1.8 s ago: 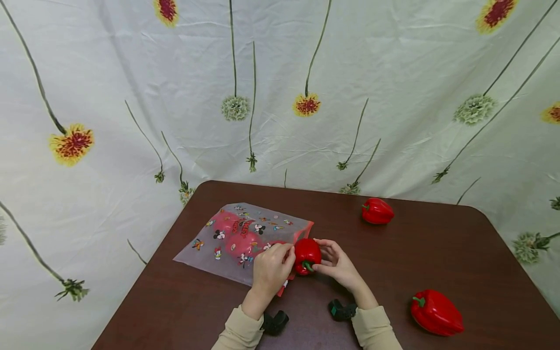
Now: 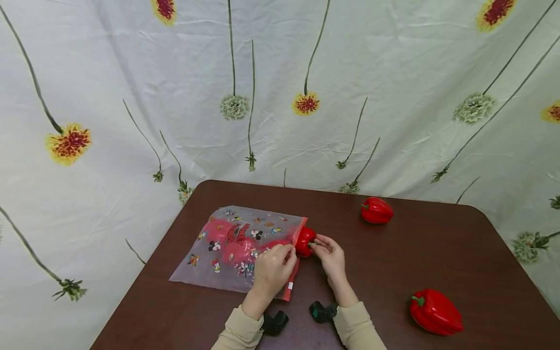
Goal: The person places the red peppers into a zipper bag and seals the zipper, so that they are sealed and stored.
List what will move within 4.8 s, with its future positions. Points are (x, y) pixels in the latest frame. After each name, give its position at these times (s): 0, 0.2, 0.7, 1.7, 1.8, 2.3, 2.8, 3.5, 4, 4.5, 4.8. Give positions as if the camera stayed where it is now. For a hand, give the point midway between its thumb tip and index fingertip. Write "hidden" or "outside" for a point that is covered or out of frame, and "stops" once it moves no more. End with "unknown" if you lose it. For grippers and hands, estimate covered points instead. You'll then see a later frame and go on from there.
red bell pepper: (303, 242) (301, 241) (294, 238) (285, 234) stops
right hand: (303, 239) (303, 238) (297, 236) (295, 234) (302, 232) (342, 227) (361, 226) (372, 221) (372, 215) (371, 211) (369, 210)

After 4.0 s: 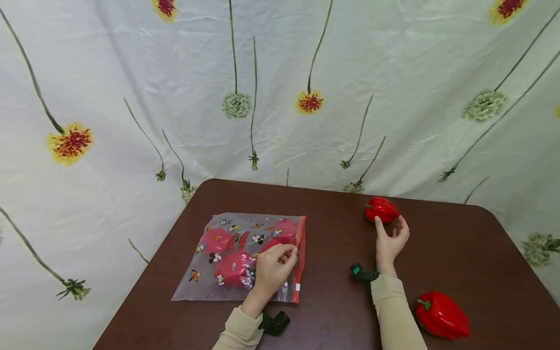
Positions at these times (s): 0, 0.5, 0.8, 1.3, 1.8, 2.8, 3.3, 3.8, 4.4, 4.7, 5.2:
red bell pepper: (382, 211) (382, 210) (383, 210) (382, 210) (381, 211) (370, 223) (355, 233) (314, 249) stops
right hand: (377, 216) (375, 211) (374, 210) (371, 208) (370, 208) (365, 221) (351, 230) (323, 236) (317, 242) (315, 242) (302, 249)

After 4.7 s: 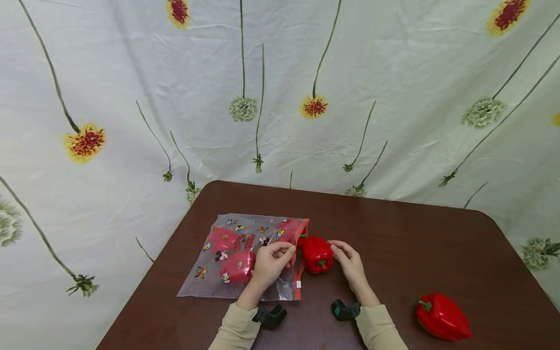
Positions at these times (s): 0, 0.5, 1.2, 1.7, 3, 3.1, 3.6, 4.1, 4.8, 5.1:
red bell pepper: (317, 254) (315, 251) (311, 245) (302, 240) (287, 235) stops
right hand: (319, 243) (306, 250) (307, 242) (302, 238) (294, 239) (295, 239) (306, 244) (322, 258) (359, 279) (378, 283)

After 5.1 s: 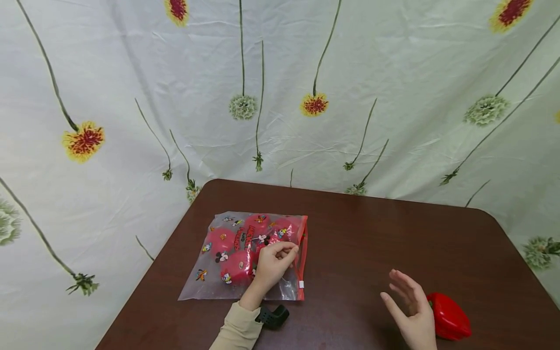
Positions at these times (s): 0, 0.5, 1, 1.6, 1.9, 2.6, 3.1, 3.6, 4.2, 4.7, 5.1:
large red bell pepper: (445, 316) (445, 316) (445, 316) (441, 313) (422, 299) (390, 280) (363, 260) (344, 248) (330, 241) (321, 238) (318, 237)
right hand: (379, 282) (421, 288) (445, 297) (427, 304) (409, 292) (380, 273) (355, 258) (336, 246) (322, 237) (312, 236) (311, 237)

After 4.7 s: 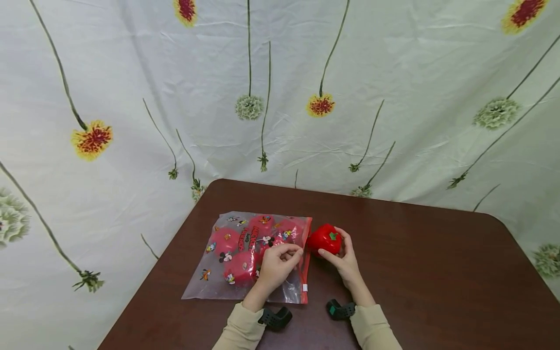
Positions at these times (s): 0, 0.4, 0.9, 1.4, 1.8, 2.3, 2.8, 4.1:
large red bell pepper: (326, 240) (323, 239) (319, 239) (311, 239) (305, 239) (302, 239) (300, 239) (297, 240)
right hand: (317, 238) (315, 238) (313, 239) (306, 242) (300, 243) (299, 245) (301, 242) (298, 241)

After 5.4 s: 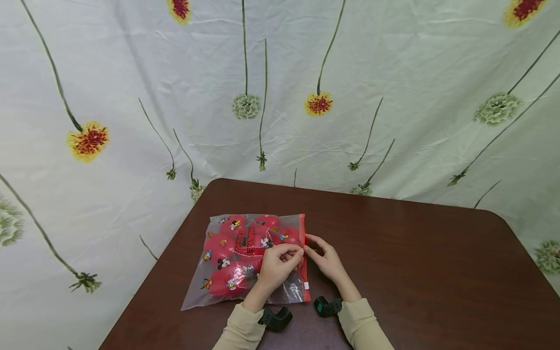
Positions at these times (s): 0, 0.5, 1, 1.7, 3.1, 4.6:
large red bell pepper: (292, 241) (292, 241) (293, 241) (294, 241) (287, 252) (275, 259)
right hand: (293, 241) (293, 246) (295, 247) (295, 241) (292, 252) (287, 268)

